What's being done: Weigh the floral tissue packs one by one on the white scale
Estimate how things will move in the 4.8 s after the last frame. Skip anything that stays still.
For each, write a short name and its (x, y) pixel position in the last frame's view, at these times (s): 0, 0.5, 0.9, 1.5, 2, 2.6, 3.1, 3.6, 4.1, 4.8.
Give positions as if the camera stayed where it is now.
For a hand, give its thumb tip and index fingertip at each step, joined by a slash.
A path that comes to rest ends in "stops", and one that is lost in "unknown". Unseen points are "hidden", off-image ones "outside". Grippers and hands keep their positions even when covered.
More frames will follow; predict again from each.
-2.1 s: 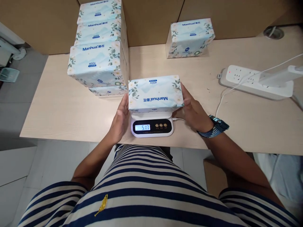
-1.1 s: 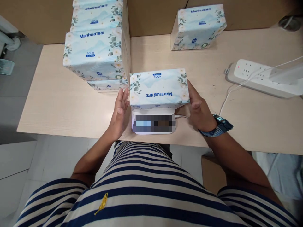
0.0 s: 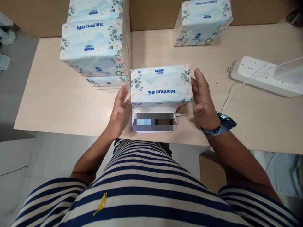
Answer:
floral tissue pack: (161, 86) (161, 86) (161, 86) (161, 86) (153, 87) hidden outside outside outside outside
floral tissue pack: (93, 48) (93, 48) (93, 48) (93, 48) (93, 48) (93, 48) (93, 48) (93, 48) (93, 48) (133, 46)
left hand: (115, 109)/(125, 86) (111, 107)/(122, 84) (107, 109)/(117, 86) (79, 118)/(84, 90) (137, 117)/(120, 81) unknown
right hand: (196, 111)/(194, 65) (210, 96)/(216, 59) (226, 93)/(239, 57) outside/(290, 71) (216, 90)/(224, 59) unknown

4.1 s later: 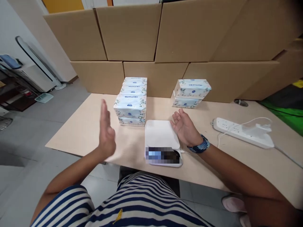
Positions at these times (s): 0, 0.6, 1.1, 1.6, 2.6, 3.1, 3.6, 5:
floral tissue pack: (130, 106) (160, 108) (168, 125) (168, 123) (168, 125) (169, 123) stops
left hand: (110, 129)/(103, 105) (140, 138)/(139, 106) unknown
right hand: (181, 108)/(177, 103) (199, 128)/(180, 99) (191, 139)/(189, 115) (186, 135)/(187, 115) (201, 124)/(183, 121) (188, 131)/(185, 128) (192, 139)/(194, 140) (189, 143)/(192, 142)

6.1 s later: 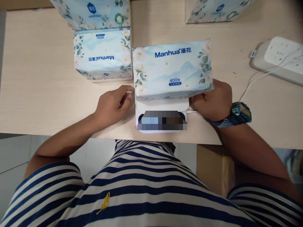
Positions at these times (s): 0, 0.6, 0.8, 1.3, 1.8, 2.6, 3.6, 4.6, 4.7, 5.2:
floral tissue pack: (172, 70) (172, 70) (172, 70) (172, 70) (172, 70) (172, 70) (223, 41) (211, 19) (213, 16) (214, 15)
left hand: (127, 98)/(132, 95) (125, 99)/(132, 94) (126, 99)/(133, 93) (126, 99)/(132, 94) (127, 95)/(132, 89) (81, 99)/(89, 67) outside/(196, 1) (68, 45)/(84, 53) (63, 43)/(83, 55) (28, 24)/(31, 11)
right hand: (195, 96)/(198, 99) (194, 97)/(199, 99) (193, 96)/(195, 99) (193, 97)/(202, 97) (206, 78)/(214, 53) outside (207, 66)/(221, 32) (203, 38)/(197, 22) (201, 37)/(196, 21) (198, 35)/(196, 16)

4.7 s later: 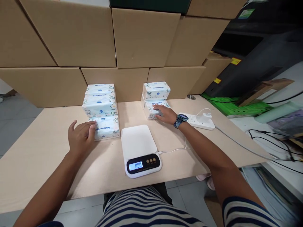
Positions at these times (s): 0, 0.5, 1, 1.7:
floral tissue pack: (105, 127) (105, 127) (105, 130) (134, 134)
left hand: (93, 126)/(98, 128) (81, 121)/(81, 115) (81, 117)/(89, 123) (101, 131)/(120, 123)
right hand: (156, 115)/(152, 110) (154, 115)/(151, 109) (111, 135)/(119, 126) (154, 145)/(149, 123)

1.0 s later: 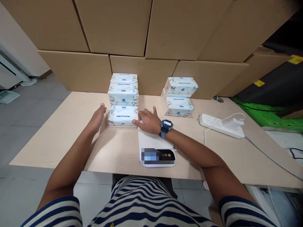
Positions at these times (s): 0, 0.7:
floral tissue pack: (123, 116) (159, 123)
left hand: (105, 101)/(109, 108) (127, 113)/(142, 111)
right hand: (130, 121)/(136, 116) (177, 137)/(173, 115)

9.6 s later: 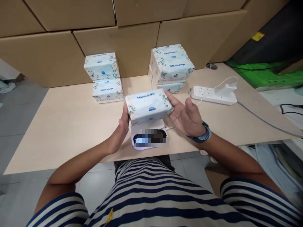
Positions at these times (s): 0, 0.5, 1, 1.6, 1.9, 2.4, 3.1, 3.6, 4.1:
floral tissue pack: (149, 106) (149, 111) (149, 111) (149, 111) (149, 111) (149, 111) (149, 111) (155, 106) (177, 102)
right hand: (187, 94)/(158, 88) (173, 111)/(174, 86) (185, 102)/(177, 101) (188, 104)/(178, 94) (183, 106)/(175, 94) (183, 105)/(175, 92) (195, 100)/(188, 83) (186, 121)/(176, 89) (179, 109)/(177, 93)

